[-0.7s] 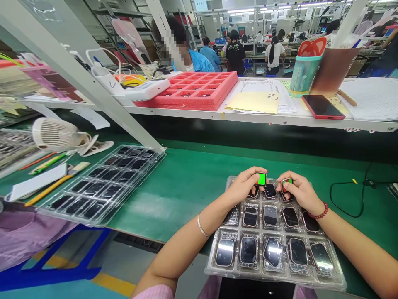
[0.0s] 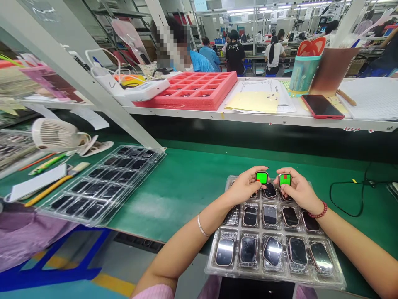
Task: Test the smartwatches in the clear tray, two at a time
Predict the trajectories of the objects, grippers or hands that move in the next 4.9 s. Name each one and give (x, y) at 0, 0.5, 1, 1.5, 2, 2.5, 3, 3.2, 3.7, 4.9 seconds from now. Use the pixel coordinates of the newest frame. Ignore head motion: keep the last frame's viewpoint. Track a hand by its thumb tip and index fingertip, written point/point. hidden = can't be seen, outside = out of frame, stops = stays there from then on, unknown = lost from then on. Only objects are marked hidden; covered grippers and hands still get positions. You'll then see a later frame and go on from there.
smartwatch with rose-gold case: (262, 177) (262, 179) (260, 179) (259, 178) (259, 172) (259, 168) (262, 180) stops
smartwatch with rose-gold case: (285, 179) (286, 183) (283, 183) (280, 180) (283, 173) (289, 169) (284, 180) stops
left hand: (263, 185)/(268, 169) (259, 189)/(269, 172) (264, 185)/(268, 175) (264, 186)/(267, 172) (265, 182)/(265, 164) (256, 164)/(266, 168) (266, 186)/(270, 172) (265, 186)/(270, 173) (266, 187)/(270, 176) (267, 184)/(270, 177)
right hand: (279, 185)/(277, 174) (283, 181)/(278, 179) (279, 186)/(275, 177) (280, 187)/(273, 173) (283, 182)/(279, 165) (295, 163)/(279, 172) (278, 186)/(275, 175) (278, 187)/(274, 177) (278, 186)/(275, 178) (280, 184)/(275, 178)

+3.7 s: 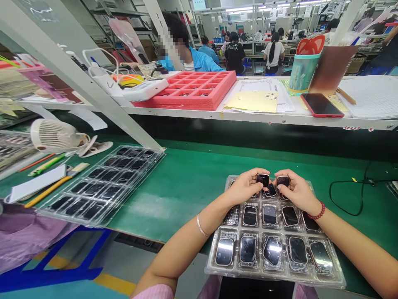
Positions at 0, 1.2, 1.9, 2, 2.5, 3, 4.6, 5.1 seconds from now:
smartwatch with rose-gold case: (263, 180) (261, 181) (263, 180) (262, 179) (263, 184) outside hidden (270, 189)
smartwatch with rose-gold case: (283, 181) (283, 183) (284, 182) (284, 182) (284, 183) (285, 183) hidden (297, 183)
left hand: (265, 187)/(270, 175) (267, 183)/(269, 176) (264, 184)/(270, 173) (264, 186)/(270, 173) (264, 204)/(272, 181) unknown
right hand: (278, 185)/(275, 177) (280, 184)/(275, 178) (279, 186)/(275, 178) (278, 187)/(275, 179) (279, 186)/(276, 177) (293, 181)/(280, 172) unknown

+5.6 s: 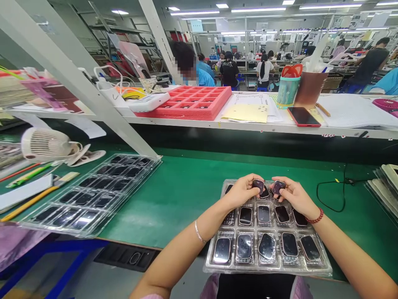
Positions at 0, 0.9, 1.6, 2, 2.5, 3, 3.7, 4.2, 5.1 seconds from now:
smartwatch with rose-gold case: (258, 186) (263, 189) (264, 189) (264, 190) (259, 187) (227, 211) (230, 215) stops
smartwatch with rose-gold case: (279, 188) (274, 190) (274, 190) (272, 192) (275, 190) (292, 193) (293, 194) hidden hidden
smartwatch with rose-gold case: (246, 216) (246, 216) (246, 216) (246, 216) (246, 216) (246, 216) (257, 181) (259, 186) (258, 190)
smartwatch with rose-gold case: (264, 215) (264, 215) (264, 215) (264, 215) (264, 215) (264, 215) (267, 211) (275, 185) (278, 192)
left hand: (261, 192)/(264, 183) (264, 191)/(267, 178) (265, 193)/(266, 184) (265, 192)/(267, 185) (262, 194)/(264, 184) (235, 208)/(236, 209) (262, 186)/(263, 179) (261, 188)/(264, 173) (261, 188)/(264, 184)
right hand: (277, 190)/(272, 180) (276, 194)/(270, 183) (276, 196)/(269, 185) (274, 197)/(268, 185) (275, 196)/(268, 184) (290, 188)/(289, 189) (267, 212)/(270, 211) (277, 187)/(271, 176) (277, 189)/(270, 186)

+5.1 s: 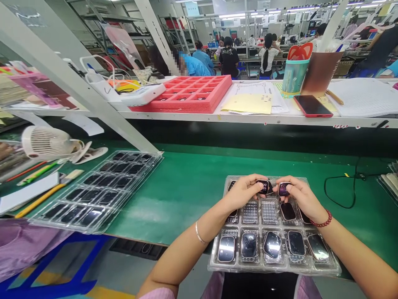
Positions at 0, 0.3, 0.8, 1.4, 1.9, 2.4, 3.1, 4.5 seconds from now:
left hand: (266, 185)/(269, 180) (266, 182)/(268, 181) (263, 192)/(267, 178) (263, 193)/(267, 176) (266, 194)/(266, 170) (266, 188)/(269, 179) (267, 190)/(269, 181) (265, 191)/(270, 188)
right hand: (283, 186)/(276, 183) (283, 185)/(276, 183) (280, 192)/(276, 181) (280, 194)/(276, 181) (280, 195)/(275, 182) (280, 190)/(275, 184) stops

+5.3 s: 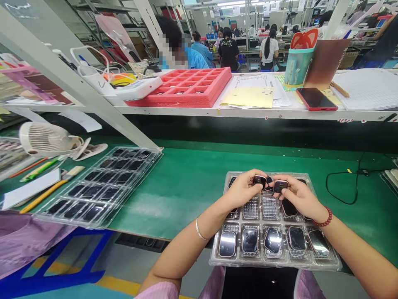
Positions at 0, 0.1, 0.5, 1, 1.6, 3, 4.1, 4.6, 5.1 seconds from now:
smartwatch with rose-gold case: (280, 186) (280, 185) (281, 185) (281, 184) (282, 185) (284, 187) (286, 187) (290, 190) (290, 186)
left hand: (264, 188)/(267, 178) (264, 188)/(268, 179) (264, 189)/(268, 178) (263, 188)/(267, 176) (263, 188)/(267, 177) (267, 182)/(266, 180) (267, 185)/(268, 178) (265, 179)/(267, 182) (265, 182)/(269, 175)
right hand: (280, 191)/(272, 178) (280, 190)/(272, 178) (281, 190)/(273, 179) (281, 190)/(274, 176) (281, 189)/(273, 178) (284, 184)/(275, 179) (281, 189)/(277, 182) (287, 183)/(282, 186) (283, 187)/(281, 183)

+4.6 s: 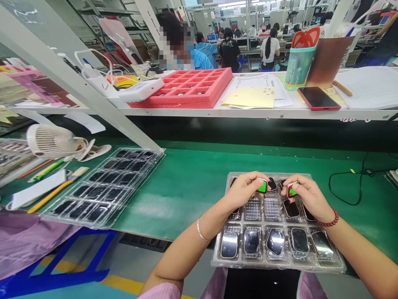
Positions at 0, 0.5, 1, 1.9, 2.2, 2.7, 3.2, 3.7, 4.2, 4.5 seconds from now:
smartwatch with rose-gold case: (262, 186) (263, 182) (264, 182) (261, 180) (261, 176) (256, 167) (262, 175) (264, 182) stops
smartwatch with rose-gold case: (292, 190) (293, 187) (289, 184) (285, 183) (288, 178) (291, 174) (288, 178) (289, 185) stops
left hand: (268, 179)/(269, 182) (267, 182)/(271, 175) (267, 190)/(271, 175) (266, 189)/(269, 174) (268, 189)/(267, 168) (250, 162)/(265, 168) (267, 186)/(268, 168) (269, 188)/(272, 172) (267, 192)/(272, 176) (267, 189)/(272, 176)
right hand: (289, 184)/(284, 187) (286, 188)/(283, 184) (284, 190)/(281, 176) (284, 191)/(278, 174) (286, 189)/(282, 167) (293, 176)/(283, 169) (287, 187)/(282, 172) (282, 190)/(280, 180) stops

